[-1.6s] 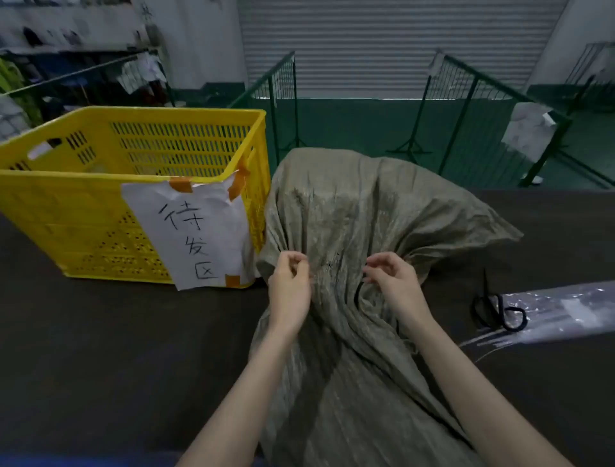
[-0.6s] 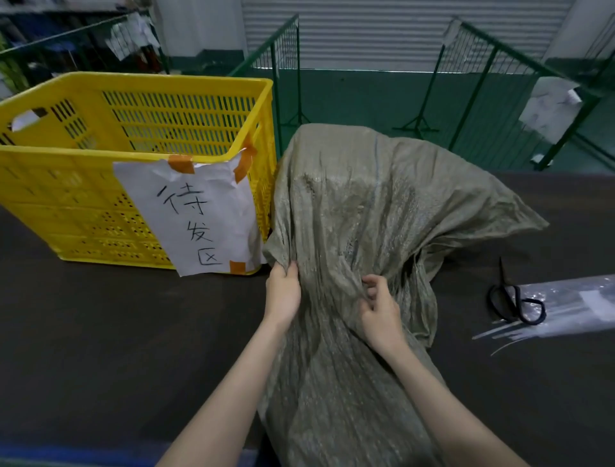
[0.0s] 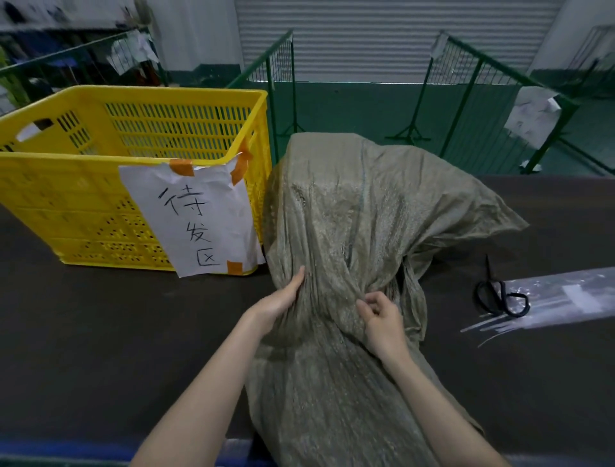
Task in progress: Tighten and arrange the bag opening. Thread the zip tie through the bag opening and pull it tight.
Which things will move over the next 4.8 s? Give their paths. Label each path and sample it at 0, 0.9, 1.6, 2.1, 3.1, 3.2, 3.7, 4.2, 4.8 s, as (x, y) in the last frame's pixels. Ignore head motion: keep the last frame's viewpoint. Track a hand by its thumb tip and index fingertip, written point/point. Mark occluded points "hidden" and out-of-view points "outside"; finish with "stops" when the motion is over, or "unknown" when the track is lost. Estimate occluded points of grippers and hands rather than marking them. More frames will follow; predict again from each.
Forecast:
gray-green woven sack: (341, 260) (354, 262) (359, 265) (367, 265) (369, 258) (367, 256) (368, 252) (368, 252) (366, 259)
left hand: (307, 266)/(312, 292) (343, 254)/(351, 276) (328, 278)/(326, 288) (336, 290)/(344, 295) (349, 294)/(358, 294) (354, 289)/(363, 293) (380, 269)/(384, 294) (372, 291)/(377, 295) (375, 298)/(378, 294)
right hand: (357, 301)/(359, 306) (346, 321)/(355, 316) (394, 297)/(427, 291) (389, 317)/(390, 320) (381, 301)/(386, 290) (381, 301)/(398, 282) (355, 319)/(352, 296) (360, 359)/(376, 325) (471, 329)/(462, 318)

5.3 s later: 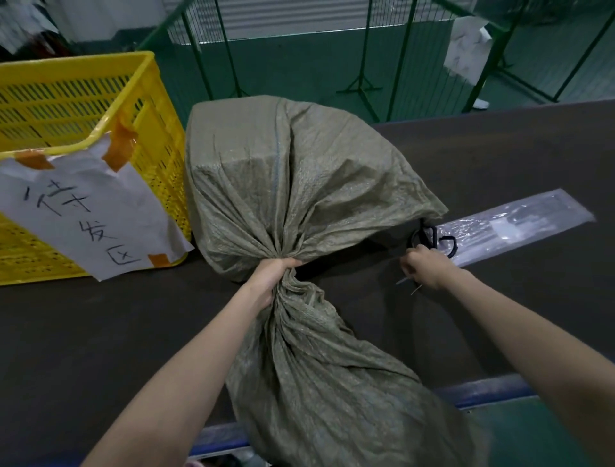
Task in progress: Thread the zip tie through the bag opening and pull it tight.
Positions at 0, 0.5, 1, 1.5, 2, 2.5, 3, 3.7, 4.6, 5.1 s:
gray-green woven sack: (288, 226) (287, 228) (279, 229) (270, 229) (270, 232) (274, 232) (273, 234) (270, 233) (262, 229) (262, 229)
white zip tie: (407, 279) (405, 271) (402, 258) (391, 266) (311, 271) (339, 277) (362, 271) hidden (230, 276) (196, 253)
left hand: (302, 267)/(308, 264) (302, 267)/(306, 263) (301, 268)/(305, 264) (299, 261)/(305, 261) (300, 269)/(299, 263) (295, 270)/(295, 264) (298, 269)/(299, 266) (293, 260)/(295, 263) (201, 274)/(211, 269) (176, 214)/(185, 227)
right hand: (410, 267)/(410, 270) (407, 274)/(395, 261) (322, 246)/(316, 241) (317, 265)/(316, 261) (317, 269)/(324, 269) (373, 278)/(368, 283) (369, 259)/(366, 262) (305, 271)/(302, 273) (301, 269)/(309, 278) (305, 242)/(321, 248)

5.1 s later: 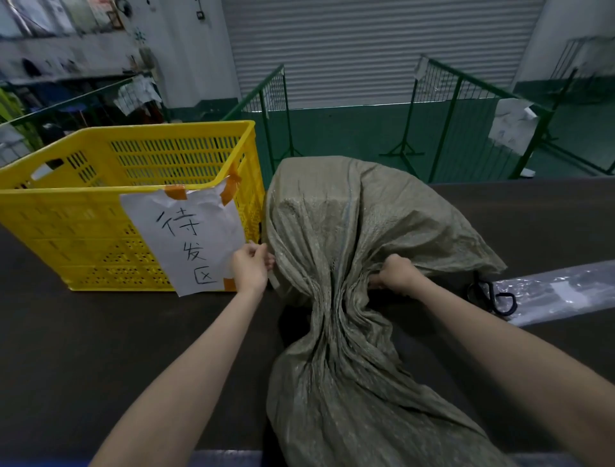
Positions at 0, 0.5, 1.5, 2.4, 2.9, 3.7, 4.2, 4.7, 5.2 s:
white zip tie: (274, 279) (310, 232) (358, 231) (349, 242) (349, 245) (349, 247) (352, 244) (347, 249) (349, 248)
left hand: (262, 245)/(269, 255) (314, 233)/(313, 235) (340, 233)/(343, 245) (339, 241)/(338, 250) (340, 244)/(339, 253) (348, 242)/(344, 243) (347, 247)/(345, 248) (341, 254)/(341, 254) (345, 252)/(343, 256)
right hand: (369, 281)/(384, 287) (367, 253)/(370, 255) (360, 239)/(362, 240) (353, 249)/(355, 247) (353, 252)/(356, 250) (354, 244)/(353, 247) (363, 241)/(361, 244) (376, 227)/(374, 243) (365, 228)/(367, 251)

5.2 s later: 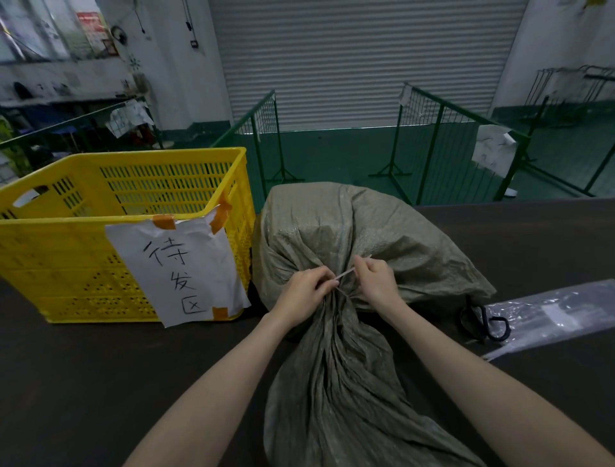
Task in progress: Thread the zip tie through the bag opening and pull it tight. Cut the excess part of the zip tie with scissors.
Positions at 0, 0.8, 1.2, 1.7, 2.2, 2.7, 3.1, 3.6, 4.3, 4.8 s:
white zip tie: (341, 276) (349, 288) (348, 290) (349, 295) (348, 288) (343, 291) (342, 291) (343, 291) (336, 296) (334, 297)
black scissors: (480, 322) (480, 322) (480, 322) (480, 322) (480, 322) (480, 322) (485, 314) (470, 323) (444, 297) (391, 311)
left hand: (337, 280)/(335, 284) (344, 292)/(344, 291) (343, 295)/(341, 293) (342, 302)/(339, 297) (339, 297)/(339, 295) (339, 298)/(338, 295) (339, 298)/(338, 296) (339, 298)/(338, 296) (340, 290)/(339, 294) (315, 262)/(317, 272)
right hand: (357, 255)/(359, 279) (355, 269)/(359, 292) (367, 267)/(373, 293) (378, 273)/(387, 297) (371, 285)/(374, 287) (453, 320)/(450, 315) (477, 328)/(482, 316) (468, 331)/(477, 336) (420, 297)/(424, 296) (380, 331)/(403, 315)

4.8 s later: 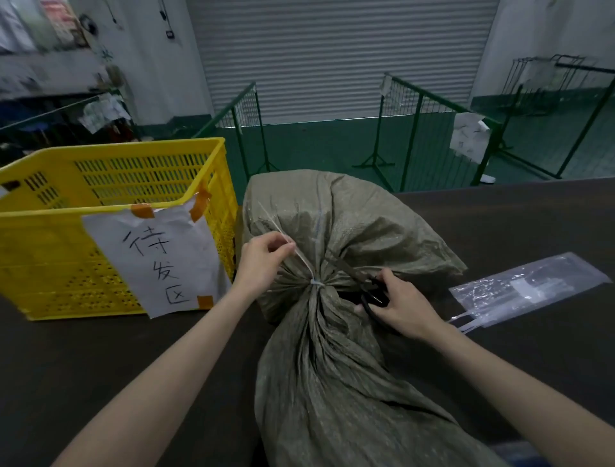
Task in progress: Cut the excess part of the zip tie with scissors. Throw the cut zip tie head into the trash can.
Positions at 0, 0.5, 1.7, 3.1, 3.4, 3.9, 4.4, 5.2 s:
black scissors: (363, 284) (351, 285) (375, 305) (426, 303) (423, 302) (429, 306) stops
white zip tie tail piece: hidden hidden (277, 239) (322, 287) (329, 287) (320, 307) (222, 414) outside
left hand: (293, 244)/(295, 253) (294, 244)/(295, 252) (278, 238)/(283, 246) (314, 275)/(321, 286) (321, 274)/(327, 286) (312, 296)/(320, 307) (211, 406)/(223, 420) outside
right hand: (356, 306)/(378, 291) (356, 301)/(369, 282) (368, 309)/(384, 297) (439, 311)/(438, 303) (430, 304)/(423, 301) (357, 331)/(356, 346) (282, 416)/(299, 445) outside

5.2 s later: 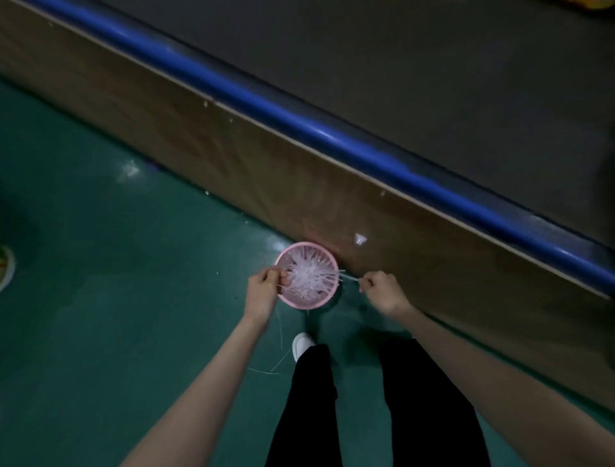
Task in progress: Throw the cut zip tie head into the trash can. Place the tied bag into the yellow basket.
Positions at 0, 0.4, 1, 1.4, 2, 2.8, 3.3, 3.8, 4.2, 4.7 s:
white zip tie tail piece: (346, 276) (332, 272) hidden hidden hidden hidden hidden hidden hidden hidden
left hand: (274, 274)/(287, 276) (279, 278)/(290, 281) (304, 271)/(320, 277) (436, 222)/(464, 251) outside outside outside outside outside outside
right hand: (363, 280)/(360, 294) (345, 269)/(342, 276) (377, 278)/(367, 277) (588, 284)/(582, 279) outside outside outside outside outside outside

